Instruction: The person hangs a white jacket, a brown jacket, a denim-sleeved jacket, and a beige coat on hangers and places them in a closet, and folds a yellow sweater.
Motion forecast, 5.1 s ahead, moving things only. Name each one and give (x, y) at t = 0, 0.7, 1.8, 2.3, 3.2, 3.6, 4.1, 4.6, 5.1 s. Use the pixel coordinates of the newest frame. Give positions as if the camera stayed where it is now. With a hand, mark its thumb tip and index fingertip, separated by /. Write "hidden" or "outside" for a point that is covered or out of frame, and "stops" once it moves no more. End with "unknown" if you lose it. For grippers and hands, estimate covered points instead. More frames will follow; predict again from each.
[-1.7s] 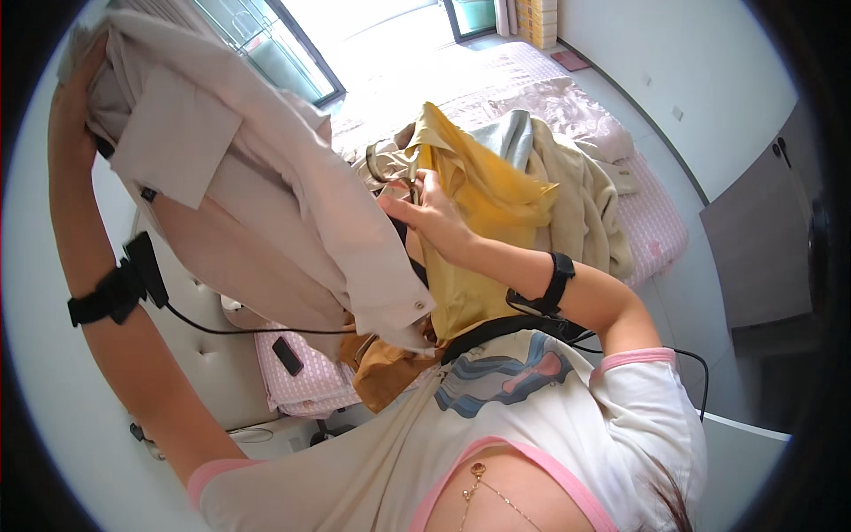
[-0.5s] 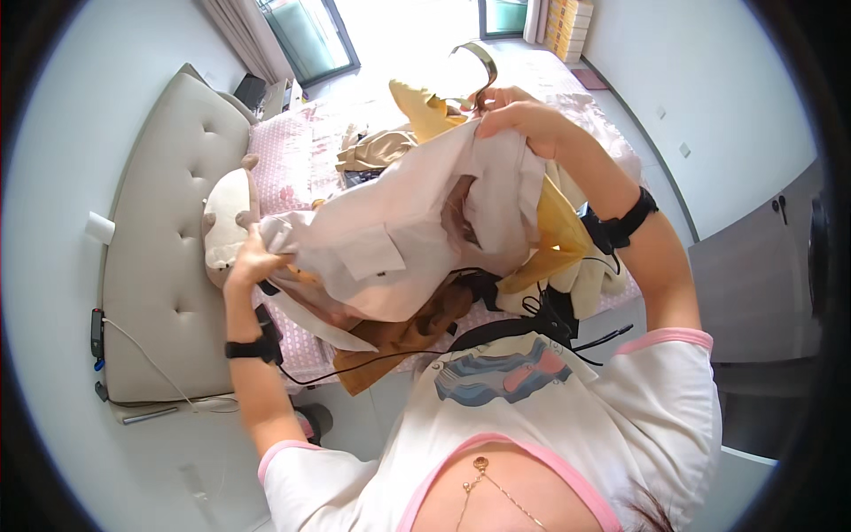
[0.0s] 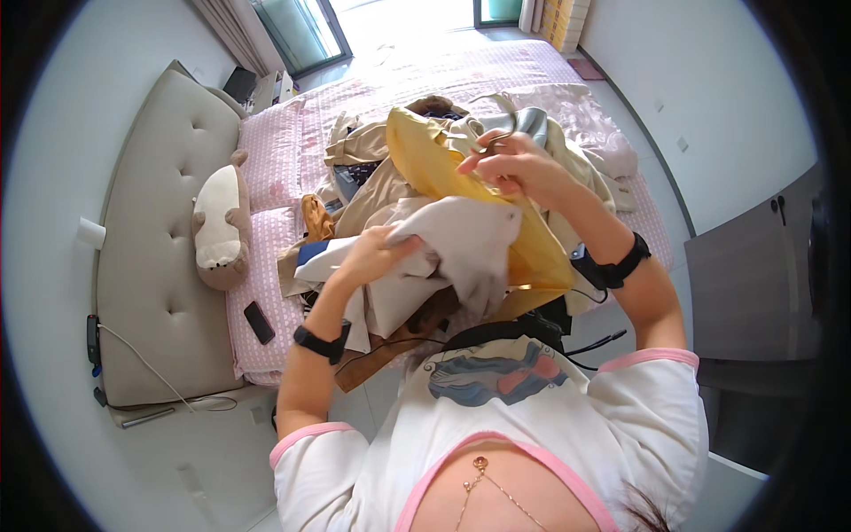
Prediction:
white and navy jacket: (425, 259) (312, 182) (383, 134) (355, 117) (280, 118) (367, 156) (374, 163) (370, 178) (326, 195)
yellow top with bow: (492, 199) (526, 226) (451, 191) (431, 187) (383, 192) (421, 147) (414, 112) (398, 110) (315, 159)
gold metal hanger: (485, 149) (606, 226) (558, 53) outside (431, 26) (411, 13) (405, 27) (398, 41) (299, 64)
left hand: (414, 243)/(413, 239) (249, 72)/(277, 81) (378, 165)/(330, 115) (292, 112)/(291, 99) (213, 82)/(203, 63) (336, 190)/(305, 136) (324, 90)/(296, 51) (278, 59)/(268, 56) (200, 174)/(190, 160)
right hand: (485, 169)/(478, 155) (604, 228)/(587, 218) (531, 45)/(508, 37) outside (418, 18)/(412, 18) (424, 1)/(420, 1) outside (433, 7)/(398, 16) (468, 79)/(476, 63)

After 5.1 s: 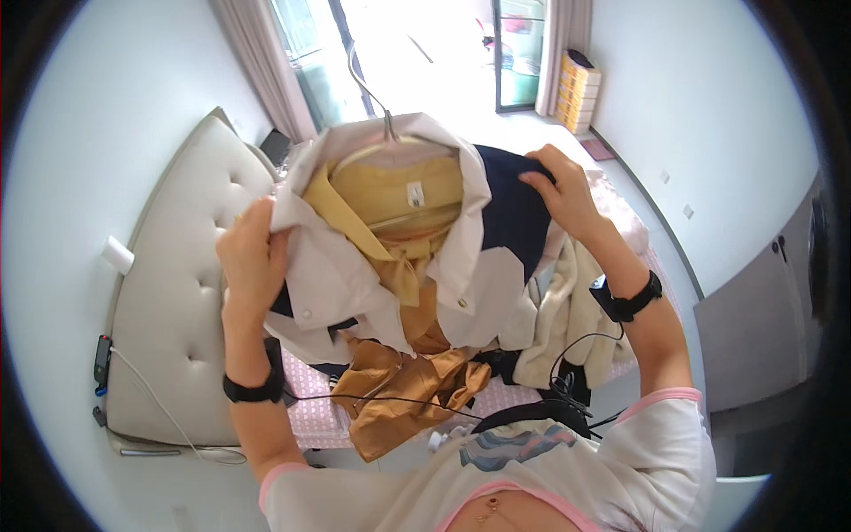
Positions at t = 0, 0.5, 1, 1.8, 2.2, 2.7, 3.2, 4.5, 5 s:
white and navy jacket: (406, 266) (482, 354) outside outside outside (475, 486) (433, 362) (425, 294) (436, 319)
yellow top with bow: (399, 233) (417, 390) outside outside outside (454, 454) (467, 368) (535, 312) (574, 283)
gold metal hanger: (392, 144) (387, 353) outside hidden outside (398, 402) (460, 244) (561, 259) (624, 241)
left hand: (281, 226)/(274, 210) (306, 470)/(296, 464) unknown
right hand: (525, 174)/(530, 160) (540, 264)/(525, 238) (555, 472)/(519, 490) outside (481, 516)/(449, 522) (448, 432)/(405, 425) (461, 262)/(448, 252) (557, 254)/(551, 256) (629, 244)/(623, 254)

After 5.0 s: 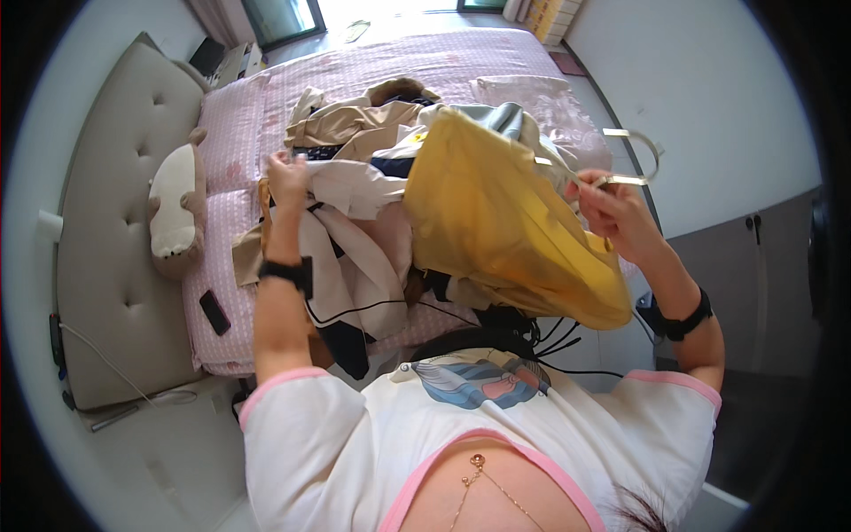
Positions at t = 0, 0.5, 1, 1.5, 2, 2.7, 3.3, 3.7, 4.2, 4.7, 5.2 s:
white and navy jacket: (352, 239) (374, 200) stops
yellow top with bow: (505, 219) (459, 218) (388, 239) (350, 264) (333, 272) (297, 282) (335, 320) (338, 330) (299, 316) (303, 304) (311, 303)
gold metal hanger: (578, 180) (502, 114) (465, 137) (447, 215) (417, 227) (404, 204) (346, 229) (357, 244) (256, 200) (222, 233) (208, 266)
left hand: (300, 153)/(281, 152) (459, 255)/(432, 225) (306, 247)/(308, 244) (259, 200)/(269, 197) (249, 193)/(262, 187) (204, 203)/(231, 201) (312, 266)/(252, 248) (325, 271)/(289, 274) (213, 252)/(195, 270) (205, 293)/(200, 310) (197, 312)/(195, 322)
right hand: (585, 185)/(575, 195) (497, 90)/(498, 95) (483, 83)/(482, 89) (459, 213)/(457, 223) (453, 207)/(440, 212) (445, 193)/(428, 186) (360, 214)/(353, 211) (369, 230)/(362, 230) (411, 255)/(444, 198) (374, 181)/(362, 179) (410, 162)/(385, 164)

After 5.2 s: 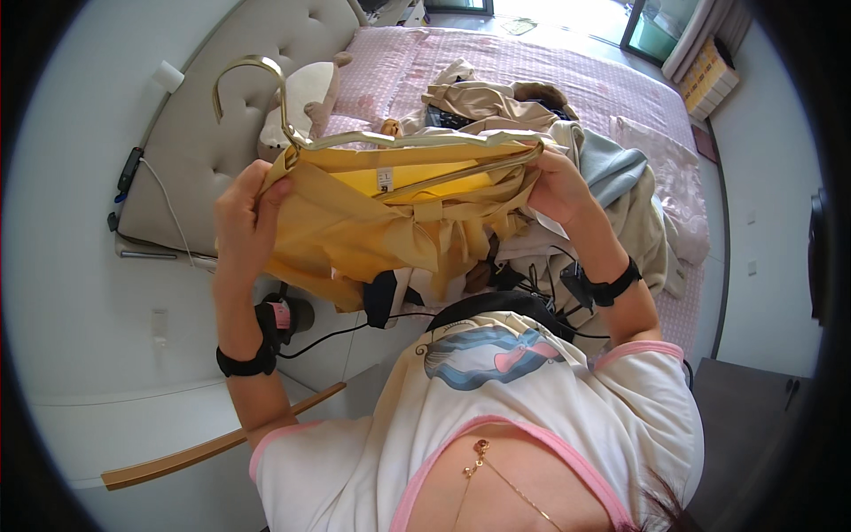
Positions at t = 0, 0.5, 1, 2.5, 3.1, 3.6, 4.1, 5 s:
yellow top with bow: (386, 219) (398, 222) (394, 228) (450, 179) (459, 223) (286, 283) (321, 303) (403, 210)
gold metal hanger: (312, 146) (312, 164) (355, 147) (471, 31) (496, 185) (283, 254) (247, 332) (408, 237)
left hand: (284, 177)/(277, 186) (291, 185)/(287, 189) (327, 176)/(322, 174) (311, 155)/(302, 141) (431, 252)/(381, 201) (327, 281)/(315, 259) (282, 314)/(270, 308) (453, 229)/(420, 197)
right hand: (524, 145)/(502, 138) (529, 152)/(514, 140) (493, 168)/(504, 140) (517, 26)/(513, 22) (531, 186)/(526, 169) (307, 256)/(310, 243) (326, 252)/(308, 228) (435, 248)/(432, 217)

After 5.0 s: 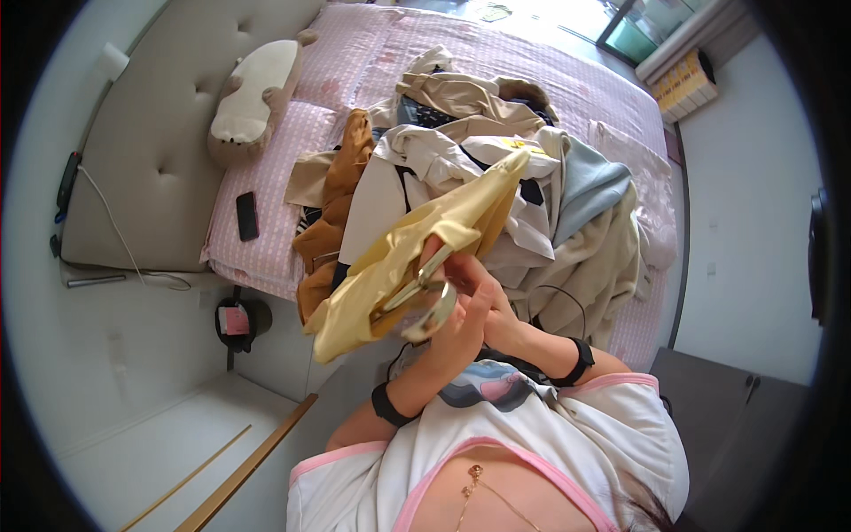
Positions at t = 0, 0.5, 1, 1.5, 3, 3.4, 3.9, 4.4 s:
white and navy jacket: (419, 173) (419, 173) (419, 173) (455, 207) (509, 182) (435, 156) (422, 112) (380, 243)
yellow top with bow: (412, 253) (442, 264) (530, 275) (547, 311) (479, 275) (440, 243) (400, 199) (419, 206)
gold metal hanger: (419, 286) (523, 270) (641, 296) (602, 356) (640, 240) (639, 158) (565, 56) (518, 130)
left hand: (478, 285)/(432, 238) (557, 331)/(543, 283) (430, 179)/(431, 163) (458, 183)/(454, 165) (427, 241)/(405, 226) (305, 233)/(281, 220) (289, 252)/(264, 247) (315, 282)/(242, 254)
right hand: (450, 298)/(443, 259) (548, 272)/(531, 234) (638, 299)/(638, 261) (595, 353)/(599, 316) (650, 228)/(640, 190) (631, 139)/(632, 116) (565, 59)/(565, 50) (588, 119)/(558, 103)

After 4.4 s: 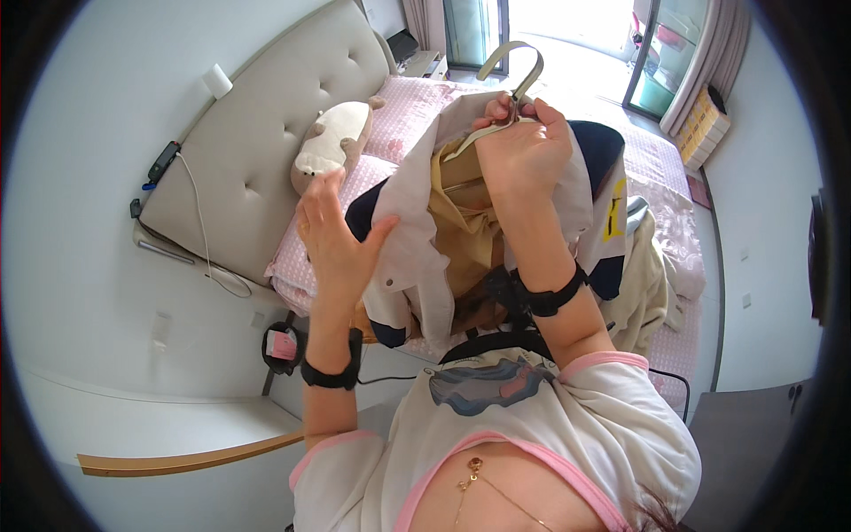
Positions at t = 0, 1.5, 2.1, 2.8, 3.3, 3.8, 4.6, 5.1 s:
white and navy jacket: (432, 226) (373, 504) hidden hidden hidden hidden hidden hidden
yellow top with bow: (463, 219) (348, 509) hidden hidden hidden hidden hidden hidden
gold metal hanger: (505, 120) outside hidden hidden hidden hidden hidden hidden
left hand: (391, 209)/(349, 182) outside unknown
right hand: (537, 104)/(520, 100) (409, 486)/(383, 489) unknown

